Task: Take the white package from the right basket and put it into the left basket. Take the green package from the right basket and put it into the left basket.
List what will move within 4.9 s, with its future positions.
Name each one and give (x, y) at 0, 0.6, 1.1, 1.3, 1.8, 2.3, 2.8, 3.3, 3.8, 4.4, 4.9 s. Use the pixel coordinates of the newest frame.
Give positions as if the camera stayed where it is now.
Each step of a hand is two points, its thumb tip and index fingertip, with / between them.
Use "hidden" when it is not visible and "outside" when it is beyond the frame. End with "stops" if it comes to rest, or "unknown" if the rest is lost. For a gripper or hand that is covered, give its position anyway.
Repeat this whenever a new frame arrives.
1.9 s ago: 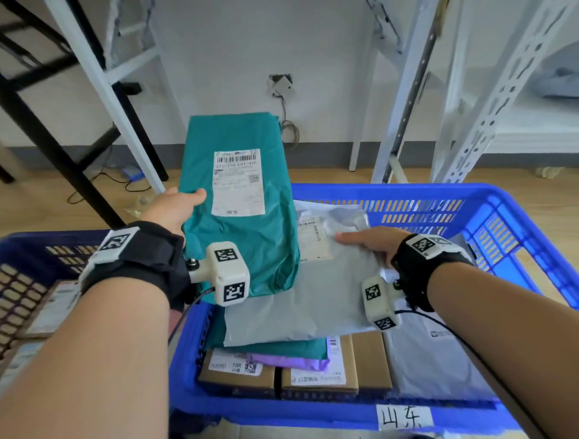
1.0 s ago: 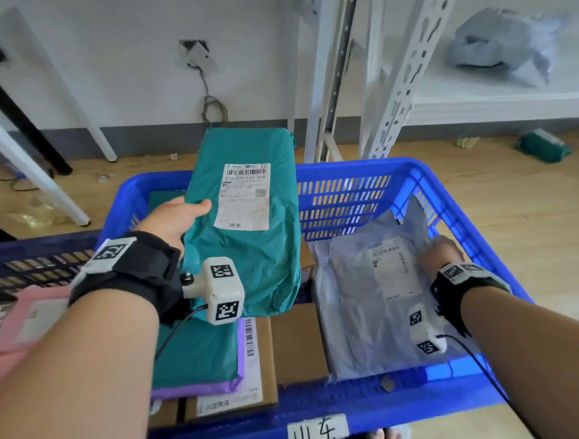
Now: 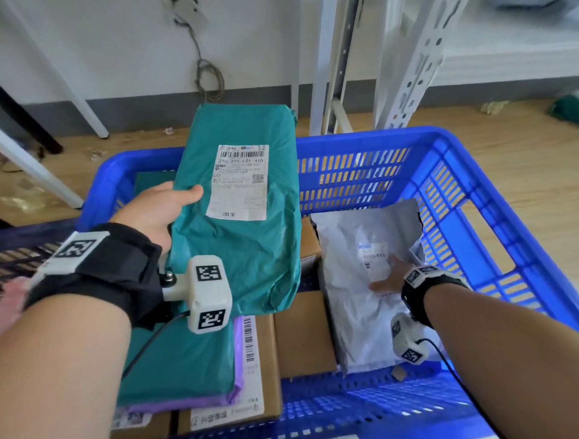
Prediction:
white-grey plastic mailer: (369, 282) (338, 330) stops
green plastic mailer: (240, 206) (259, 242) (388, 280) (413, 287) (392, 295) (420, 394) stops
green mailer with yellow-marked label: (181, 348) (181, 348) (181, 348) (181, 348) (181, 348) (181, 348) (181, 348) (174, 264) (383, 241) (386, 283) (372, 293)
left hand: (205, 188)/(211, 185) (237, 216)/(246, 202) (245, 191)/(247, 189) (247, 193)/(248, 190) (235, 189)/(236, 188) (192, 199)/(194, 197) (139, 266)/(123, 266) (136, 209)/(128, 216) (197, 202)/(194, 206) (188, 218)/(187, 219) (157, 225)/(152, 226)
right hand: (368, 287)/(390, 256) (309, 174)/(302, 182) (411, 238)/(405, 229) (427, 252)/(426, 241) (398, 285)/(404, 261) (371, 244)/(385, 245) (244, 227)/(247, 233) (226, 212)/(225, 214) (405, 206)/(398, 203) (410, 243)/(413, 238) (337, 227)/(343, 228)

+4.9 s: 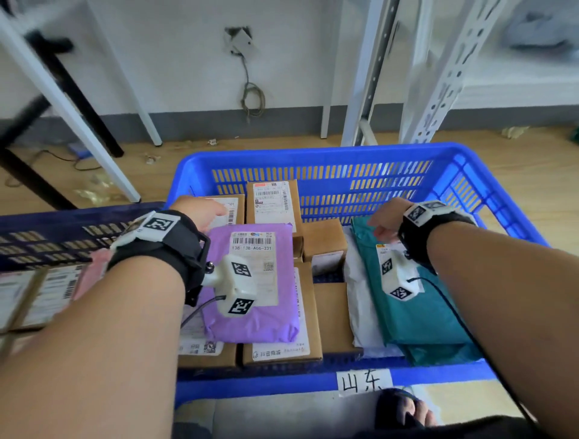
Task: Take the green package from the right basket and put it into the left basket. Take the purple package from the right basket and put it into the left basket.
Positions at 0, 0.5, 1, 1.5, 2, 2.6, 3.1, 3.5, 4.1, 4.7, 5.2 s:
purple plastic mailer: (253, 282) (252, 281) (290, 248) (372, 216) (429, 282) (427, 295) (416, 312) stops
cardboard box with white label: (274, 206) (274, 206) (274, 206) (274, 206) (274, 206) (274, 206) (274, 206) (274, 206) (271, 210) (280, 191) (292, 184)
left hand: (226, 207)/(219, 209) (223, 251)/(218, 255) (273, 205)/(272, 213) (341, 229)/(337, 224) (325, 216)/(320, 216) (307, 211)/(303, 211) (277, 203)/(274, 202) (249, 212)/(250, 209) (244, 210)/(244, 207) (266, 181)/(263, 189) (259, 164)/(246, 184)
right hand: (367, 223)/(371, 225) (289, 241)/(299, 248) (316, 212)/(322, 218) (398, 201)/(406, 206) (457, 242)/(440, 229) (421, 316)/(422, 307) (362, 248)/(361, 255) (311, 209)/(314, 219) (287, 203)/(295, 220) (311, 176)/(315, 194) (319, 169)/(318, 182)

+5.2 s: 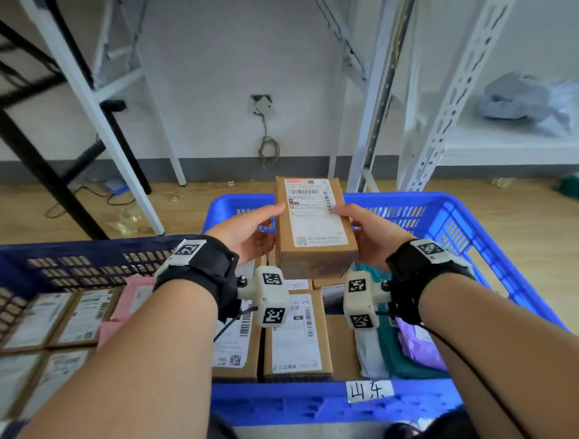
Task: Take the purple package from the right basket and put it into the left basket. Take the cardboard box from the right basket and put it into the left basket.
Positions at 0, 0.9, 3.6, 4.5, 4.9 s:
cardboard box with white label: (313, 224) (306, 237) (362, 341) stops
cardboard box with white label: (297, 283) (297, 283) (297, 283) (319, 239) (318, 222)
left hand: (285, 207)/(274, 222) (284, 227)/(283, 223) (296, 260)/(285, 265) (303, 234)/(299, 236) (299, 233)/(298, 232)
right hand: (331, 212)/(330, 222) (328, 225)/(323, 219) (313, 280)/(307, 271) (335, 229)/(333, 237) (334, 222)/(330, 222)

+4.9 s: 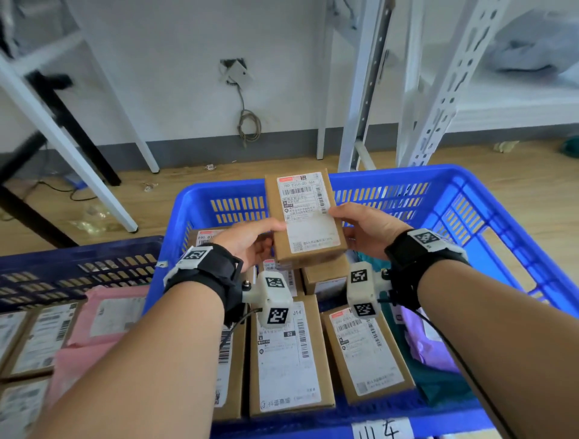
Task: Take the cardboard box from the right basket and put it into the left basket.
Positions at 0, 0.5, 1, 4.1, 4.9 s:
cardboard box with white label: (306, 215) (303, 211) (305, 212) outside outside
left hand: (284, 227)/(284, 225) (279, 226)/(270, 206) (281, 226)/(272, 207) outside (135, 240)/(133, 205)
right hand: (327, 211)/(322, 211) (322, 209)/(315, 208) (323, 208)/(317, 210) outside (217, 210)/(225, 196)

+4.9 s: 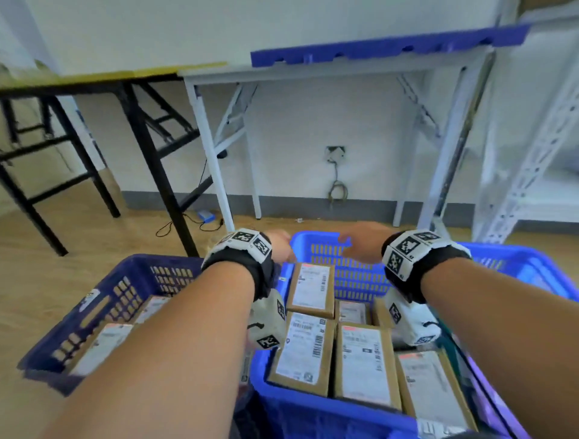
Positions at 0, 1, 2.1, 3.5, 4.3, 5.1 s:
cardboard box with white label: (353, 313) (353, 313) (356, 320) (380, 269) (375, 270) (201, 273)
left hand: (292, 256)/(288, 237) (351, 280)/(354, 270) (344, 287)/(346, 270) (364, 271)/(363, 272) (361, 266)/(357, 272) (191, 259)/(196, 268)
right hand: (341, 247)/(342, 240) (363, 303)/(367, 294) (358, 331)/(365, 305) (397, 288)/(388, 251) (391, 282)/(384, 255) (228, 248)/(232, 249)

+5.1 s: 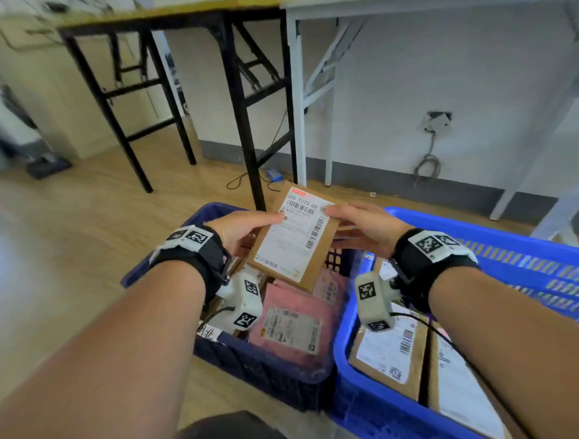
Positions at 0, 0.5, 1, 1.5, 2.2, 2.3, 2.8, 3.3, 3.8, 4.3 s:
cardboard box with white label: (294, 235) (221, 264) (220, 301) (218, 301) (223, 302) (224, 303) stops
cardboard box with white label: (466, 389) (466, 389) (466, 389) (466, 389) (466, 389) (466, 389) (466, 389) (466, 389) (471, 385) (494, 360)
left hand: (283, 218)/(284, 228) (217, 251)/(220, 250) unknown
right hand: (323, 213)/(324, 215) (239, 245)/(244, 245) (239, 285)/(240, 285) (237, 287)/(242, 289) (342, 251)/(340, 239) (372, 255)/(370, 241) (467, 323)/(465, 303) (485, 365)/(480, 335) (490, 371)/(482, 321) (516, 339)/(501, 309)

